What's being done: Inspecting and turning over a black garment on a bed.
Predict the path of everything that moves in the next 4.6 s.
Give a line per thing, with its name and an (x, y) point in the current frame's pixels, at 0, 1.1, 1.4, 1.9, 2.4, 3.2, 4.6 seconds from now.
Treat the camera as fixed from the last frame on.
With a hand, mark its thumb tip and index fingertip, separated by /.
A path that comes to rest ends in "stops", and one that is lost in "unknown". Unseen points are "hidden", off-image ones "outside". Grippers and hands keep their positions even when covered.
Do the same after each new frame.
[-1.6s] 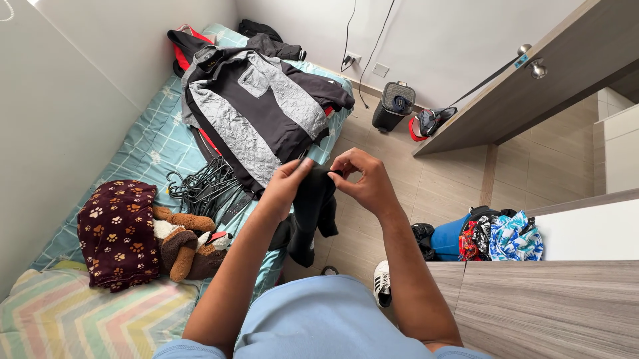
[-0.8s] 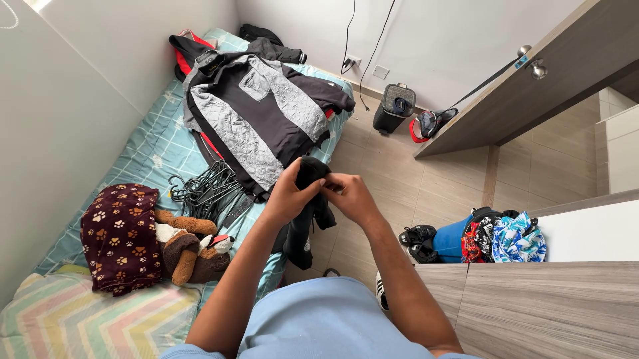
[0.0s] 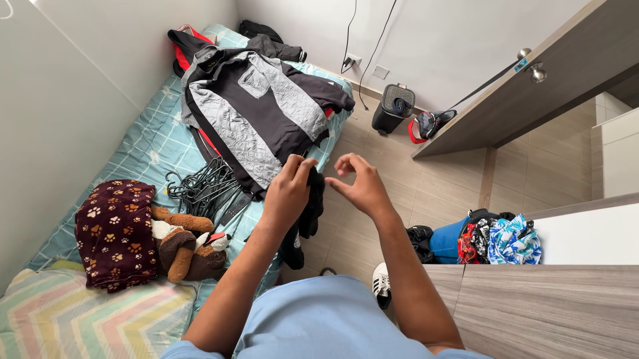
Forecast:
black sweatshirt with round logo: (309, 211) (323, 216) (310, 193) (327, 184) (334, 209) (326, 219) (286, 233)
left hand: (309, 177)/(315, 162) (326, 200)/(321, 200) (297, 177)/(301, 166) (331, 197)/(314, 167) (317, 192)/(318, 172) (296, 213)/(299, 196) (225, 243)/(213, 227)
right hand: (323, 185)/(337, 170) (329, 177)/(336, 170) (314, 176)/(322, 154) (337, 164)/(341, 164) (323, 206)/(316, 180) (333, 185)/(327, 178) (332, 213)/(324, 214)

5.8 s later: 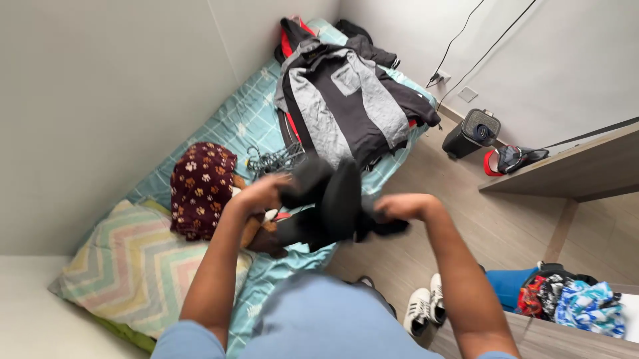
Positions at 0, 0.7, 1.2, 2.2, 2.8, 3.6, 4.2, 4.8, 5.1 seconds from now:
black sweatshirt with round logo: (332, 204) (322, 198) (319, 182) (335, 177) (330, 178) (336, 183) (337, 186) (317, 158) (311, 163)
left hand: (271, 189)/(287, 174) (267, 186)/(286, 173) (247, 167)/(257, 155) (286, 163)/(286, 167) (245, 146)/(250, 149) (282, 178)/(281, 176) (296, 174)/(297, 159) (338, 193)/(332, 159) (338, 199)/(341, 171)
right hand: (391, 214)/(376, 209) (387, 215)/(356, 215) (390, 169)/(391, 140) (383, 159)/(381, 165) (422, 150)/(427, 145) (418, 161)/(419, 163) (385, 170)/(383, 159) (333, 176)/(337, 148) (341, 182)/(339, 153)

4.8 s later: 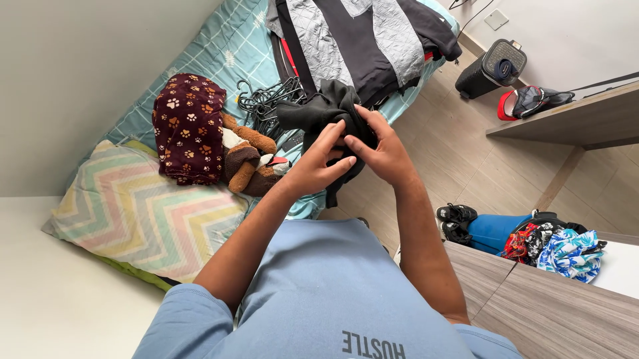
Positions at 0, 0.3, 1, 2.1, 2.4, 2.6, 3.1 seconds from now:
black sweatshirt with round logo: (329, 120) (323, 126) (348, 147) (336, 140) (365, 161) (374, 155) (357, 164)
left hand: (352, 161)/(347, 121) (353, 168)/(357, 135) (312, 140)/(310, 141) (272, 103)/(260, 84) (343, 165)/(315, 123) (333, 180)/(332, 177) (304, 149)/(303, 146)
right hand: (347, 141)/(353, 107) (356, 148)/(356, 114) (394, 140)/(376, 122) (382, 151)/(377, 146) (388, 141)/(381, 132) (420, 123)/(415, 119) (423, 191)/(412, 185)

